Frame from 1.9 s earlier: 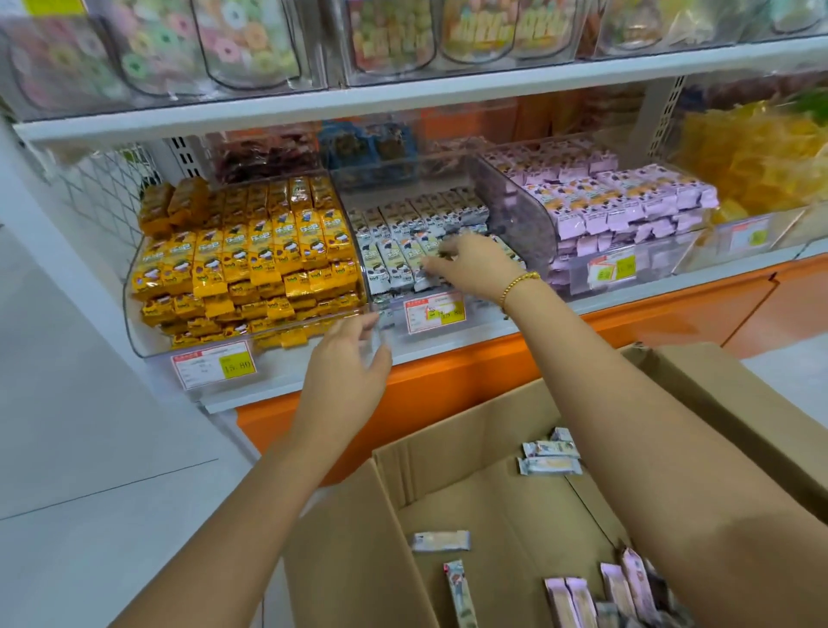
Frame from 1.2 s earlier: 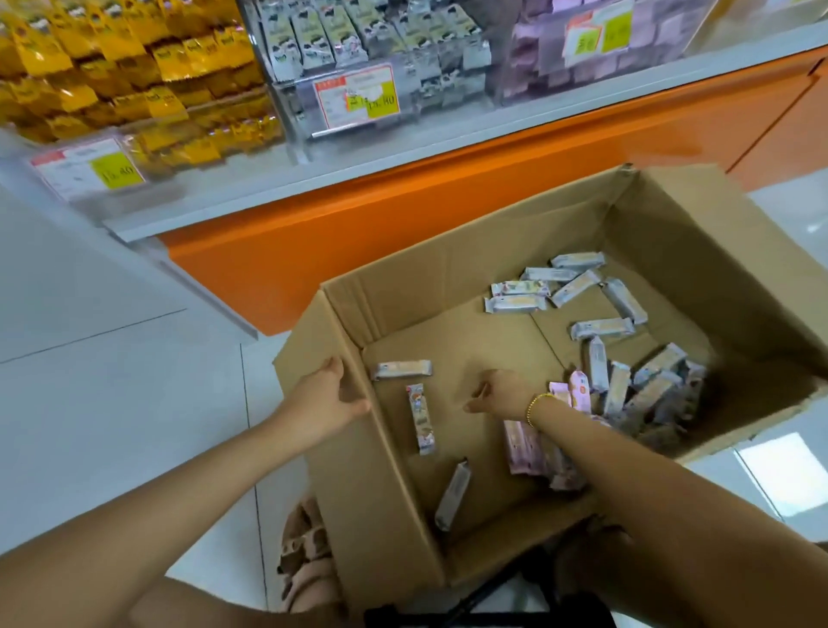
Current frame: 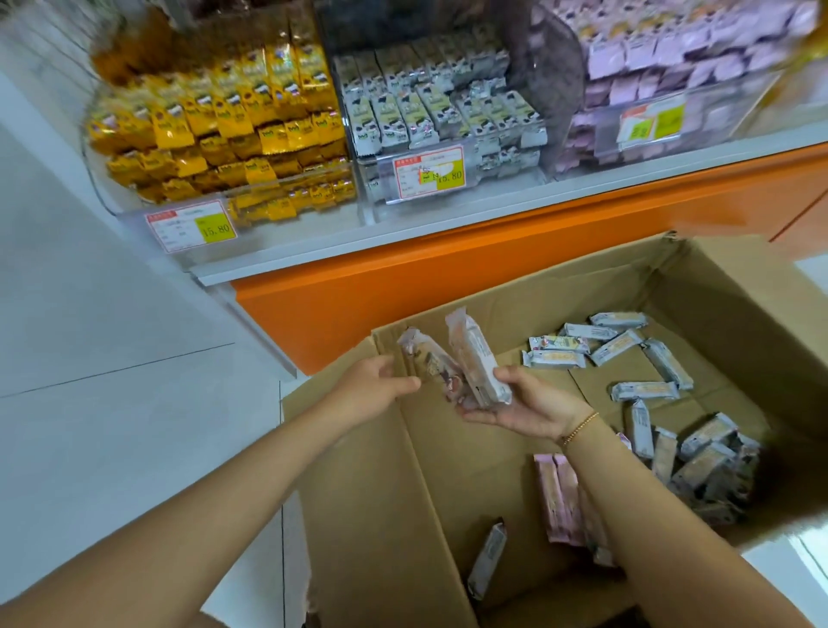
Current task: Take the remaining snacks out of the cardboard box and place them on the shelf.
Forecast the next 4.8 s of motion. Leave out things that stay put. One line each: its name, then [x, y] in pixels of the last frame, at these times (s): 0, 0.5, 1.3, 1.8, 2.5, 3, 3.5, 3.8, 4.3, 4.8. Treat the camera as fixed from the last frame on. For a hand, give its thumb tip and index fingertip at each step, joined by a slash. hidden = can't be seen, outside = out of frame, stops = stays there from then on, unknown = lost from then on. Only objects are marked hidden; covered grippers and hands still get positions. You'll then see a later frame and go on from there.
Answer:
pair of white snack bars: [457, 365] [465, 331] [474, 355] [467, 297] [470, 86] [467, 100] stops
pair of white snack bars: [486, 561] [486, 561] [486, 561] [486, 561] [486, 561] [486, 561] [486, 561] [495, 556] [638, 524] [586, 391]
left hand: [424, 382]/[403, 360] [446, 329]/[451, 325] [458, 392]/[466, 357] [456, 285]/[455, 290] [412, 193]/[403, 144] [428, 302]/[435, 287] [419, 467]/[430, 430] [421, 458]/[430, 427] [440, 461]/[440, 456] [550, 456]/[513, 413]
right hand: [486, 374]/[451, 372] [488, 338]/[493, 337] [496, 355]/[485, 313] [476, 347]/[484, 264] [448, 89]/[497, 100] [487, 229]/[511, 248] [507, 529]/[483, 514] [513, 531]/[489, 518] [656, 519]/[646, 515] [576, 373]/[544, 373]

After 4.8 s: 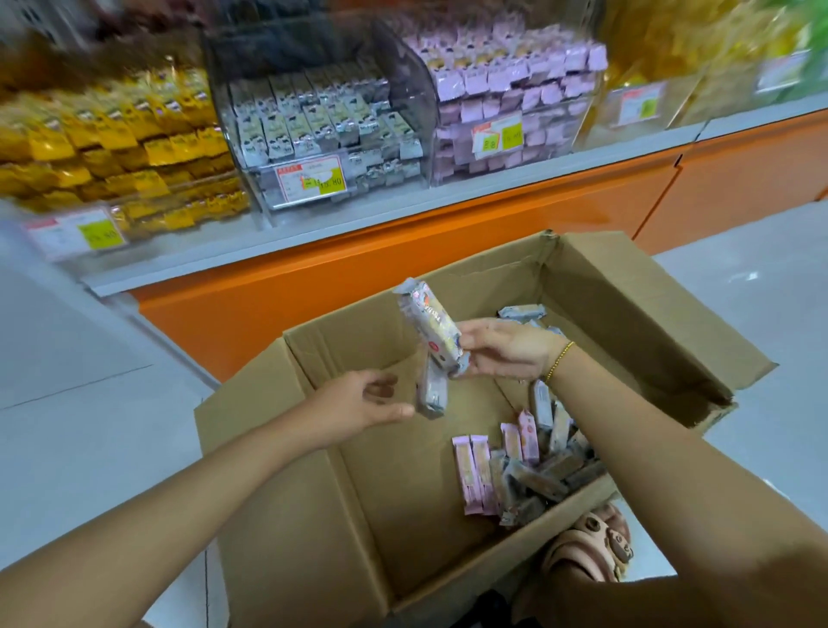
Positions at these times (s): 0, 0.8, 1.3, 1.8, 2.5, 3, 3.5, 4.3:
pair of white snack bars: [432, 347] [391, 293] [391, 213] [464, 181] [386, 131] [400, 166] [364, 118] [369, 77]
left hand: [424, 414]/[403, 387] [383, 309]/[383, 278] [366, 251]/[394, 236] [445, 222]/[466, 208] [395, 171]/[406, 160] [388, 178]/[416, 190] [371, 145]/[381, 136] [322, 164]/[319, 112]
right hand: [446, 342]/[425, 348] [410, 280]/[422, 286] [432, 246]/[437, 240] [489, 230]/[488, 224] [404, 173]/[420, 154] [442, 168]/[404, 136] [362, 188]/[404, 118] [377, 93]/[391, 82]

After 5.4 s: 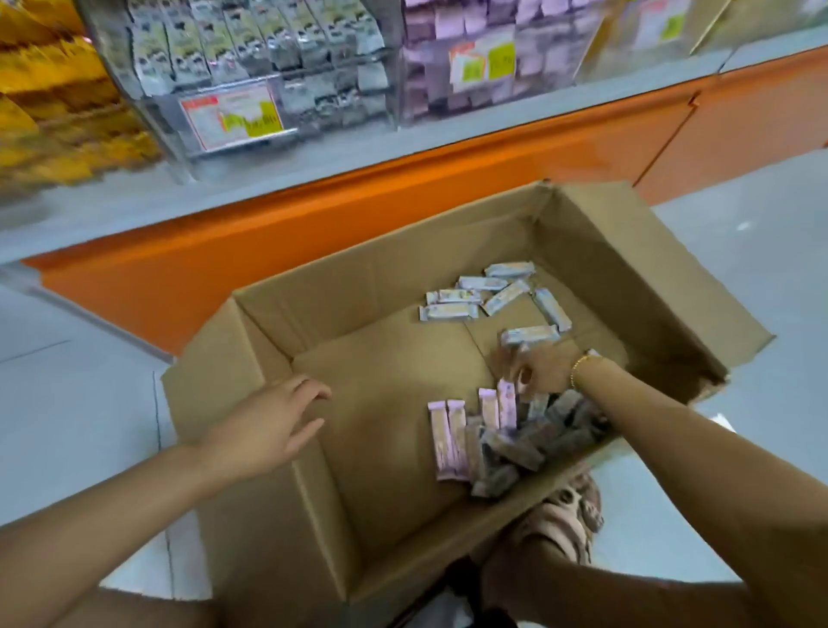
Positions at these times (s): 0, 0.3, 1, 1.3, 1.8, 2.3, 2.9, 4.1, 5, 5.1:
pair of white snack bars: [514, 449] [514, 449] [510, 456] [474, 445] [335, 261] [329, 200] [338, 178] [261, 134] outside outside
left hand: [332, 413]/[336, 392] [312, 411]/[307, 415] [336, 412]/[333, 409] [352, 425]/[351, 420] [347, 260]/[346, 271] [320, 211]/[338, 199] [328, 208]/[353, 179] [262, 170]/[298, 162] [99, 63]/outside [105, 67]/outside
right hand: [522, 400]/[510, 386] [535, 442]/[532, 423] [506, 458]/[513, 447] [469, 445]/[463, 432] [337, 279]/[346, 260] [371, 225]/[379, 172] [351, 221]/[370, 148] [296, 152]/[301, 134] outside outside

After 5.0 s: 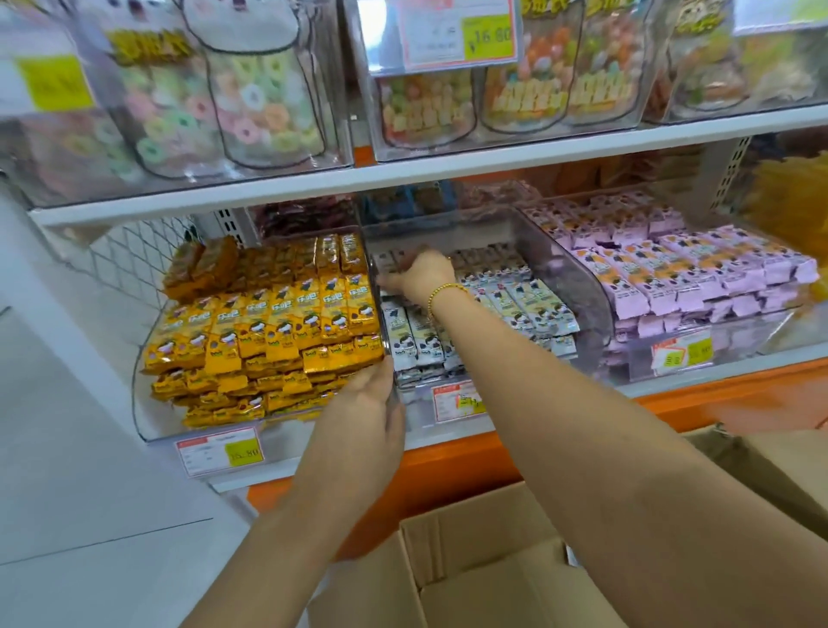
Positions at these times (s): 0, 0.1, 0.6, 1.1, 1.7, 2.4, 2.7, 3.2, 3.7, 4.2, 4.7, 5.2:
pair of white snack bars: hidden hidden outside outside outside outside outside [614, 581] [577, 545] [582, 533] [578, 516] [544, 405]
left hand: [398, 378]/[386, 325] [403, 383]/[390, 326] [531, 606]/[524, 585] outside outside outside outside/[545, 624] [566, 569]/[564, 537] [535, 533]/[546, 500] [532, 524]/[553, 496] [543, 498]/[555, 478] [514, 416]/[519, 387]
right hand: [374, 276]/[407, 277] [380, 277]/[404, 272] [581, 536]/[599, 530] outside outside outside [573, 613]/[547, 609] [597, 566]/[589, 530] [564, 542]/[595, 512] [577, 523]/[565, 461] [572, 541]/[574, 458] [515, 452]/[540, 360]

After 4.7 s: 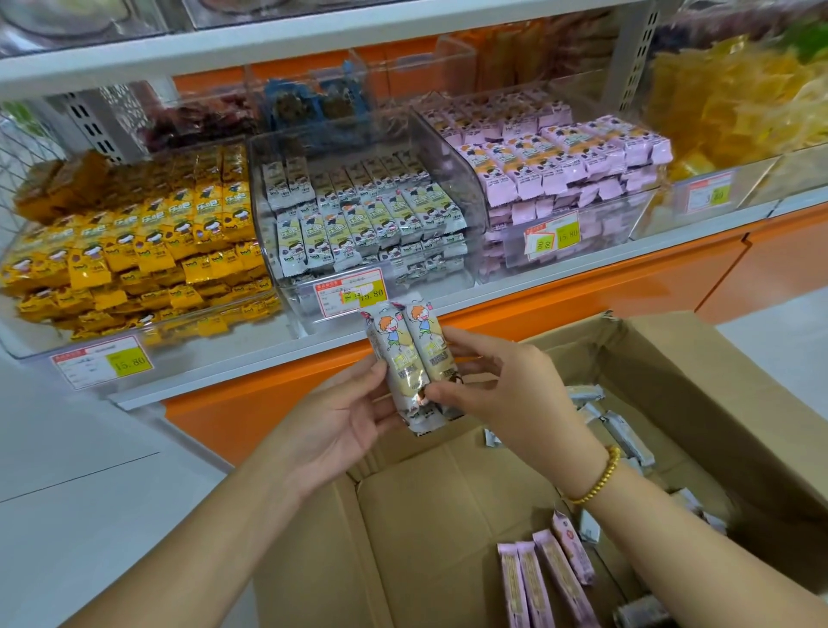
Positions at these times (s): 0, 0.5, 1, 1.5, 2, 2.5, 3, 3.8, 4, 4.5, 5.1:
pair of white snack bars: [413, 361] [391, 277] [334, 169] [329, 173] stops
pair of white snack bars: [517, 429] [517, 429] [517, 429] [517, 429] [517, 429] [510, 429] [476, 469] [431, 420] [448, 411] [439, 401] [470, 356]
left hand: [397, 358]/[419, 346] [365, 288]/[378, 266] [313, 293]/[314, 255] [350, 335]/[350, 334] [394, 551]/[393, 534] [374, 518]/[371, 529] [391, 500]/[391, 487] [428, 462]/[444, 430] [439, 459]/[453, 424] [448, 448]/[459, 411] [451, 412]/[448, 392]
right hand: [424, 390]/[424, 322] [370, 321]/[395, 239] [314, 173]/[352, 175] [395, 237]/[427, 256] [585, 452]/[576, 437] [524, 443]/[527, 412] [503, 483]/[480, 443] [470, 441]/[428, 401] [471, 415]/[443, 393] [461, 444]/[465, 388] [494, 346]/[517, 333]

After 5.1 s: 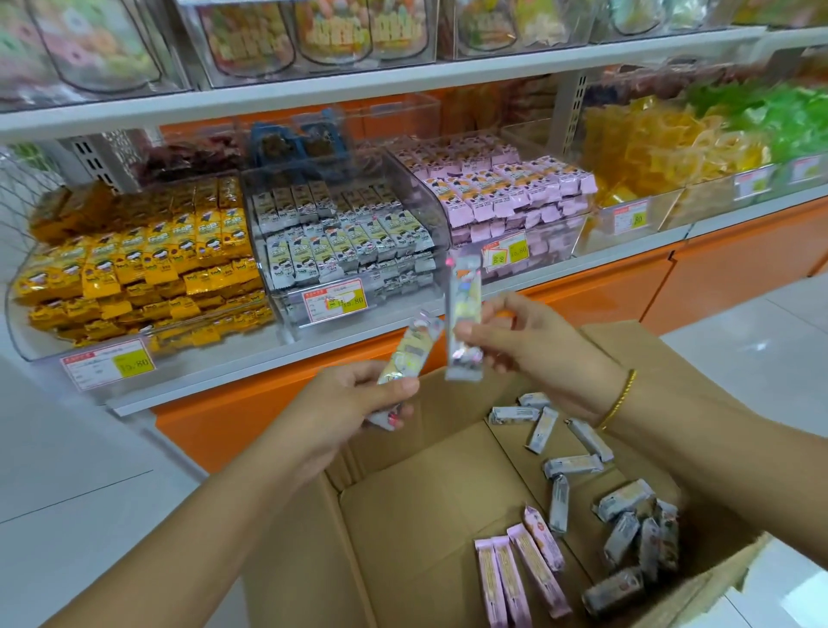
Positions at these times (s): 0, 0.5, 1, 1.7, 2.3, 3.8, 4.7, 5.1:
pair of white snack bars: [436, 341] [417, 371] [366, 209] [350, 195] stops
pair of white snack bars: [567, 483] [567, 483] [567, 483] [567, 483] [567, 483] [527, 475] [464, 381] [479, 378]
left hand: [421, 383]/[419, 372] [409, 356]/[409, 351] [298, 269]/[302, 246] [350, 305]/[357, 308] [384, 523]/[379, 515] [448, 529]/[436, 522] [456, 391]/[475, 379] [462, 384]/[483, 376]
right hand: [454, 329]/[473, 321] [436, 373]/[430, 343] [364, 236]/[385, 215] [370, 205]/[382, 221] [574, 501]/[583, 498] [539, 495]/[541, 499] [486, 402]/[478, 394] [493, 399]/[523, 387]

